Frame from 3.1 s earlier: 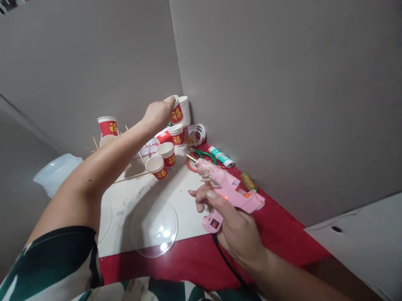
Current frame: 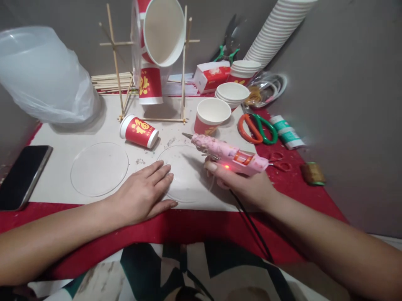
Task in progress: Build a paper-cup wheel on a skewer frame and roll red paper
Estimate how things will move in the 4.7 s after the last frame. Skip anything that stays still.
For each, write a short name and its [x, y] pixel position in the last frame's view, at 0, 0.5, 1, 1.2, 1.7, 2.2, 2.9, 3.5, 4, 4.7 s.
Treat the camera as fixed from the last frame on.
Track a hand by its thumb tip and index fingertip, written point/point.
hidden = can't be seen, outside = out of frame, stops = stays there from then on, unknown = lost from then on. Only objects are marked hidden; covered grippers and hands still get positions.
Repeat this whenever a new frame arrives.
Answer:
pink hot glue gun: hidden hidden [244, 155] [273, 152] [294, 159] [283, 163] [274, 163] [272, 163] [340, 156] [312, 160]
clear round plastic lid: [183, 174] [184, 173] [175, 178] [178, 180] [177, 178] [178, 182] [176, 182] [180, 183] [191, 184] [188, 181]
left hand: [175, 204]/[174, 178] [177, 215]/[178, 188] [179, 209]/[179, 182] [166, 199]/[176, 184] [161, 172]/[160, 167] [161, 175]/[161, 171] [161, 177]/[163, 169] [164, 178]/[164, 166] [170, 209]/[179, 199] [167, 199]/[180, 194]

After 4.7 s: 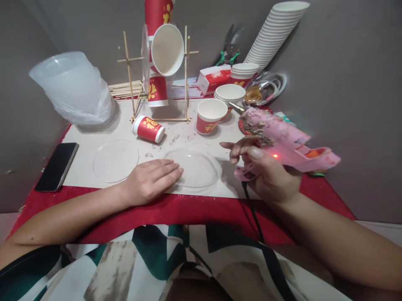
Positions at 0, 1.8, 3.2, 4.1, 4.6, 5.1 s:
pink hot glue gun: [281, 141] [264, 141] hidden [297, 137] [287, 138] [289, 139]
clear round plastic lid: [190, 170] [184, 163] stops
clear round plastic lid: [116, 161] [116, 161] [117, 166] [183, 176] [186, 161] [184, 158]
left hand: [172, 182]/[182, 178] [196, 179]/[198, 151] [92, 156]/[95, 158] [153, 195]/[164, 200] [171, 173]/[175, 172] [163, 172]/[171, 173]
right hand: [246, 147]/[238, 157] [233, 148]/[226, 158] unknown

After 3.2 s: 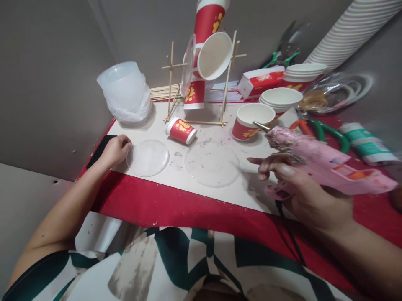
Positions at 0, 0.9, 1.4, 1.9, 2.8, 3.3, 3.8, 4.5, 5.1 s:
pink hot glue gun: hidden [383, 148] [365, 149] [368, 149] [348, 153] [338, 154] [329, 156] stops
clear round plastic lid: [212, 163] [212, 163] [212, 163] [212, 163] [212, 163] [212, 163] [212, 163] [209, 176] [203, 178]
clear round plastic lid: [148, 158] [215, 174] [218, 162] [217, 158] [163, 180] [139, 161] stops
left hand: [130, 146]/[131, 148] [184, 186]/[195, 192] [202, 171]/[207, 170] [195, 168]/[203, 170] [159, 152]/[159, 145] [141, 144]/[138, 139] [201, 181]/[198, 185] [206, 202]/[201, 202] [200, 202]/[195, 205]

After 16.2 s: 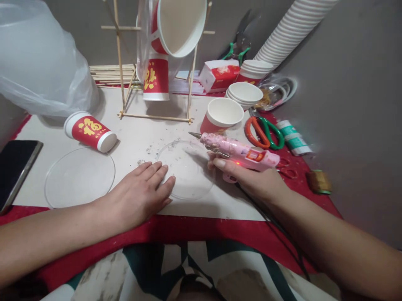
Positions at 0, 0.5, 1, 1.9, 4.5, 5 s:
pink hot glue gun: [237, 152] [239, 152] [240, 152] [227, 158] [203, 162] hidden
left hand: [168, 195]/[173, 180] [165, 191]/[171, 180] [168, 192]/[172, 177] [174, 200]/[176, 174] [175, 203]/[183, 175] [176, 204]/[183, 174]
right hand: [211, 161]/[210, 155] [213, 160]/[213, 163] [211, 162]/[210, 161] [206, 167]/[195, 150] [187, 169]/[189, 172] unknown

